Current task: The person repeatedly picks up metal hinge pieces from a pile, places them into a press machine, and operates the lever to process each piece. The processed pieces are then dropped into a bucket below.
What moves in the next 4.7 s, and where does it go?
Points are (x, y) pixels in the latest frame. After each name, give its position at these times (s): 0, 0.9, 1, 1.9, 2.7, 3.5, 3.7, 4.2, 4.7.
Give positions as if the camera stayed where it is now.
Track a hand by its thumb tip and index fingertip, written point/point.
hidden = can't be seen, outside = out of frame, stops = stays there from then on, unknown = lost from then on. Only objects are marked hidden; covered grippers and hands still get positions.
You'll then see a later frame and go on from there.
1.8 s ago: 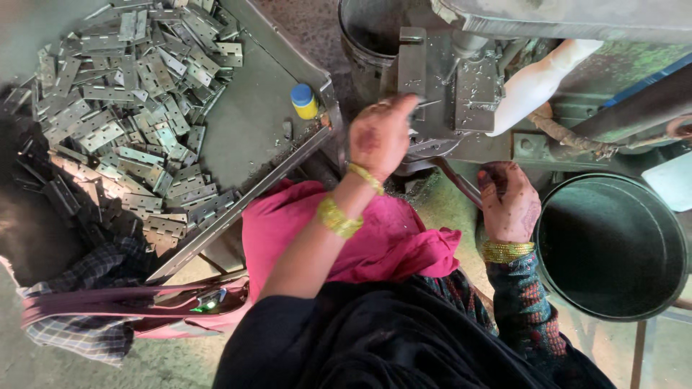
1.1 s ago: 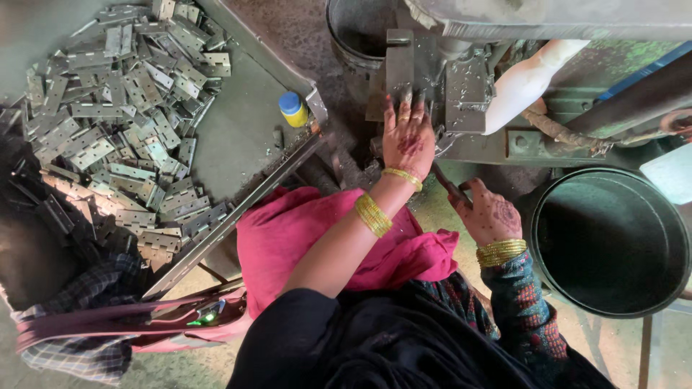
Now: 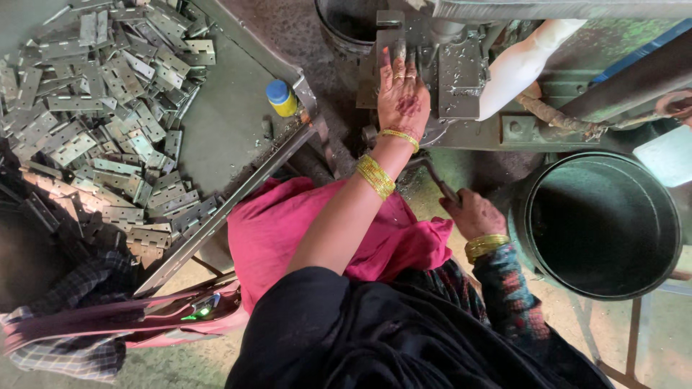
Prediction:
left hand: (417, 87)/(409, 69) (412, 113)/(409, 94) (409, 132)/(416, 117) (424, 95)/(418, 81) (414, 99)/(409, 78) (414, 96)/(410, 81) (413, 96)/(408, 81) (408, 82)/(404, 66) (402, 126)/(400, 92)
right hand: (441, 206)/(456, 209) (462, 178)/(474, 169) (465, 169)/(477, 161) (453, 187)/(467, 178) (435, 208)/(451, 212) (436, 212)/(452, 216) (439, 212)/(454, 215) (440, 209)/(455, 212) (453, 204)/(469, 202)

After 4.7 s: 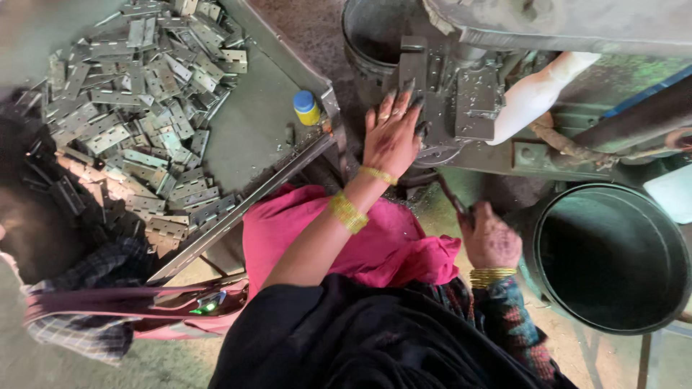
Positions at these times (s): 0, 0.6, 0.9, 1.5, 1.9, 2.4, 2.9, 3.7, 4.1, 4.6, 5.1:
metal press lever: (452, 197) (447, 170) (448, 171) (448, 170) (450, 170) (448, 170) (452, 174) (451, 169) (442, 167) (429, 168) (438, 172)
steel hinge: hidden hidden (240, 162) (238, 146) (246, 138) (246, 138) (255, 136) (261, 135) stops
steel hinge: hidden hidden (262, 176) (262, 176) (267, 172) (224, 130) stops
small stack of steel hinges: hidden hidden hidden hidden hidden hidden hidden (211, 188) (207, 196) (317, 175) (450, 198)
left hand: (415, 139)/(415, 107) (222, 195)/(207, 191) (210, 176)/(201, 173) (225, 156)/(216, 148) (260, 183)/(249, 162) (193, 184)/(185, 172) (247, 162)/(231, 151) (217, 201)/(193, 188) (206, 202)/(199, 187) (307, 175)/(303, 167) (436, 206)/(442, 188)
right hand: (460, 218)/(476, 218) (478, 172)/(475, 169) (475, 168)/(477, 173) (474, 176)/(478, 180) (474, 177)/(480, 183) (476, 176)/(479, 180) (472, 178)/(477, 182) (483, 175)/(480, 176) (469, 171)/(473, 175) (432, 183)/(445, 177) (478, 187)/(485, 180)

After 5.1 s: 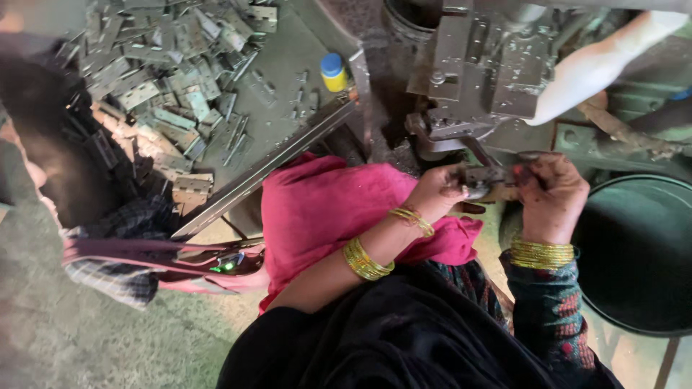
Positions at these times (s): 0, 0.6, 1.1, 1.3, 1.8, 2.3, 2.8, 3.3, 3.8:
metal press lever: (479, 153) (494, 174) (489, 179) (490, 188) (480, 197) (481, 193) (486, 177) (494, 175) (484, 172)
left hand: (472, 188)/(480, 171) (476, 126)/(479, 109) (474, 105)/(472, 90) (475, 101)/(473, 89) (471, 91)/(468, 75) (474, 75)/(472, 60) (471, 100)/(467, 81) (497, 98)/(496, 95) (470, 102)/(470, 79)
right hand: (522, 172)/(531, 165) (500, 178)/(518, 162) (482, 201)/(506, 188) (484, 209)/(506, 205) (479, 213)/(496, 221) (476, 215)/(493, 221) (506, 188)/(517, 180) (509, 165)/(522, 165) (494, 178)/(510, 165)

